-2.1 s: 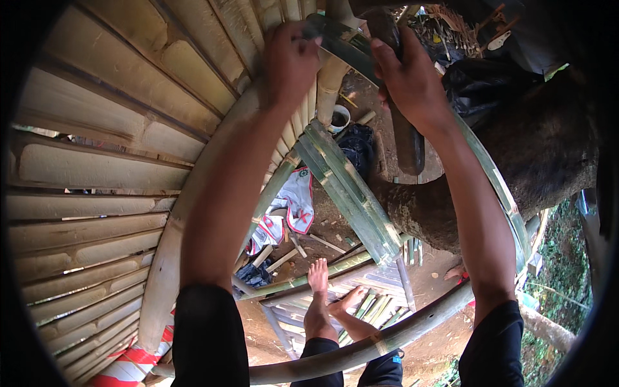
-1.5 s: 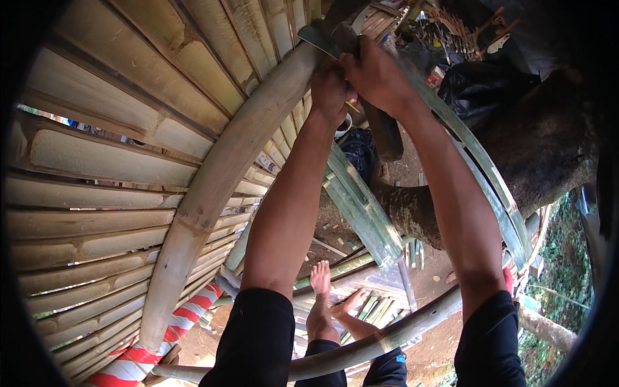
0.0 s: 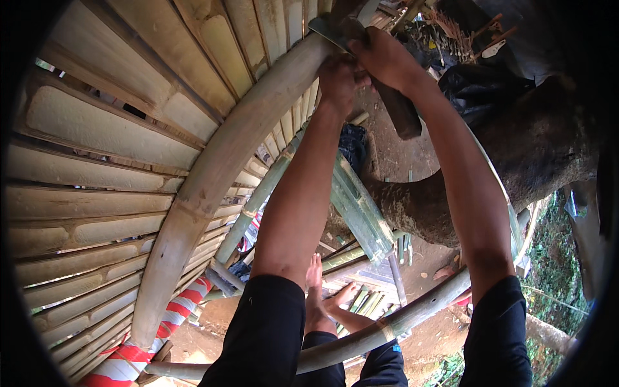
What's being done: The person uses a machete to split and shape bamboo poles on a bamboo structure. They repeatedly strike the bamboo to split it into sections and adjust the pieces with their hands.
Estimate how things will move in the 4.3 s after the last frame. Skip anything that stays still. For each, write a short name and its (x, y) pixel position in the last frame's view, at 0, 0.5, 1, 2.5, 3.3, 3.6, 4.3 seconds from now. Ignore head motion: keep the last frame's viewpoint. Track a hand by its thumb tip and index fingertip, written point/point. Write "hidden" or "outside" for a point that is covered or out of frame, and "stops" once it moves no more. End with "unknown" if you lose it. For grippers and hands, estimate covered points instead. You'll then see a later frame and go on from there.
wooden-handled hatchet: (384, 82) (377, 81) (502, 235) outside outside outside (406, 379)
dark green bamboo slat: (464, 135) (460, 136) (435, 128) (504, 214) (504, 214) (491, 209) (478, 205)
left hand: (357, 59)/(364, 59) (351, 54)/(358, 58) (369, 56)/(375, 53) (409, 304)/(397, 275) (452, 159)/(417, 166) (444, 145)/(431, 145) (436, 147)/(422, 146)
right hand: (352, 40)/(364, 47) (347, 37)/(359, 38) (499, 244)/(495, 228) outside outside outside (406, 380)/(404, 378)

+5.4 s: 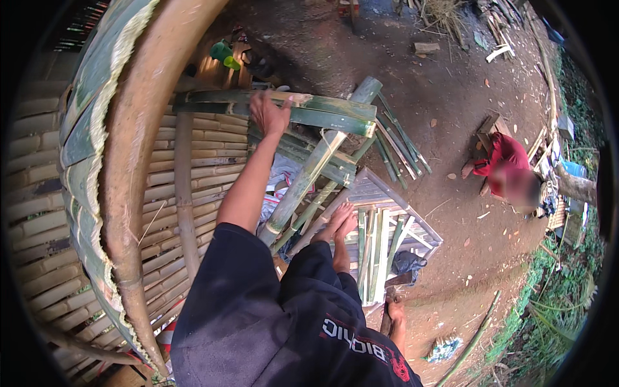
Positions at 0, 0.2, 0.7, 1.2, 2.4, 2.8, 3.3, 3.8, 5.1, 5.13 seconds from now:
wooden-handled hatchet: (392, 298) (394, 294) (353, 121) (358, 116) (408, 276) (395, 296) (361, 323) (363, 308) (368, 249) (368, 249)
dark green bamboo slat: (298, 116) (295, 119) (297, 120) (298, 118) (276, 115) (272, 108) stops
left hand: (288, 99)/(267, 90) (298, 104)/(283, 93) (298, 107)/(287, 96) (298, 105)/(287, 94) (298, 111)/(280, 94) (299, 198)/(270, 177) (290, 205)/(268, 189) (280, 195)/(258, 185) (272, 192)/(257, 184) (276, 193)/(260, 183)
right hand: (389, 297)/(389, 297) (389, 295)/(393, 292) (351, 126)/(360, 119) (360, 127)/(370, 121) (406, 276)/(410, 273) (392, 295)/(391, 298) (352, 326)/(353, 326) (354, 307)/(360, 307) (380, 278)/(393, 271) (380, 281)/(394, 274)

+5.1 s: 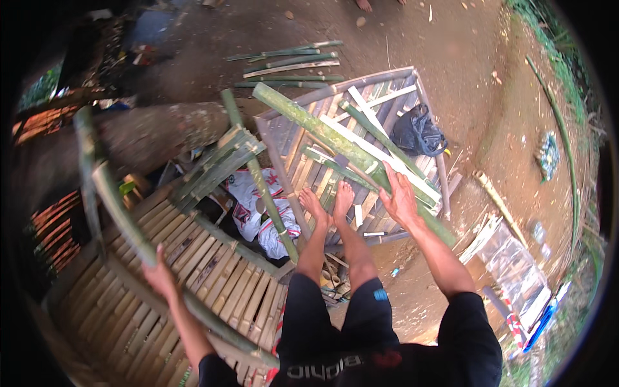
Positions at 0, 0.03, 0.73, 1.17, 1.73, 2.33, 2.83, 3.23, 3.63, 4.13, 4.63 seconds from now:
light green bamboo slat: (353, 155) (352, 156) (192, 370) (166, 371) (120, 343) (100, 230) (93, 228) (93, 229) (95, 225) stops
left hand: (158, 247)/(151, 252) (158, 245)/(150, 250) (200, 289)/(211, 263) (139, 289)/(145, 271) (137, 280)/(139, 275) (117, 238)/(120, 236) (111, 234)/(114, 231) (112, 231)/(114, 227) (115, 229)/(117, 226) stops
right hand: (383, 189)/(386, 163) (383, 194)/(387, 167) (454, 289)/(468, 243) (523, 227)/(501, 196) (352, 151)/(334, 141) (120, 145)/(128, 144) (111, 130)/(119, 129) (113, 131)/(119, 132) (111, 135)/(116, 138) (112, 135)/(118, 136) (113, 134)/(119, 133)

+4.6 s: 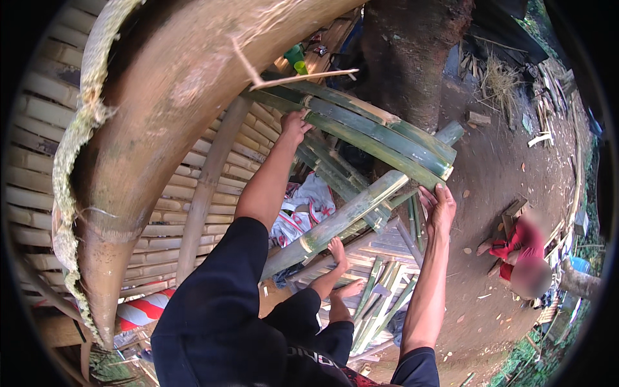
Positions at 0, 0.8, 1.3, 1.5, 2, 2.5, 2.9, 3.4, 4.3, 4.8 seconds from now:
light green bamboo slat: (353, 138) (348, 135) (350, 136) (351, 137) (357, 139) (344, 138) (344, 138) (344, 138) (441, 309) hidden
left hand: (303, 109)/(302, 108) (304, 108)/(302, 108) (300, 109)/(298, 107) (298, 108)/(298, 107) (296, 108)/(295, 105) (292, 134)/(280, 134) (263, 309)/(260, 295) (280, 313)/(284, 310) (304, 328)/(303, 306) unknown

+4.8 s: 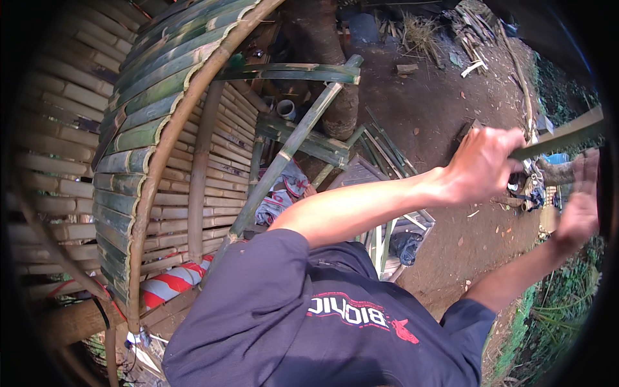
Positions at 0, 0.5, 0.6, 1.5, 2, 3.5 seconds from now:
light green bamboo slat: (551, 143) (329, 142) (315, 132) (290, 93) (289, 91) (296, 92)
left hand: (506, 158)/(509, 147) (317, 126)/(314, 126) (286, 116)/(286, 117) (248, 87)/(248, 88) stops

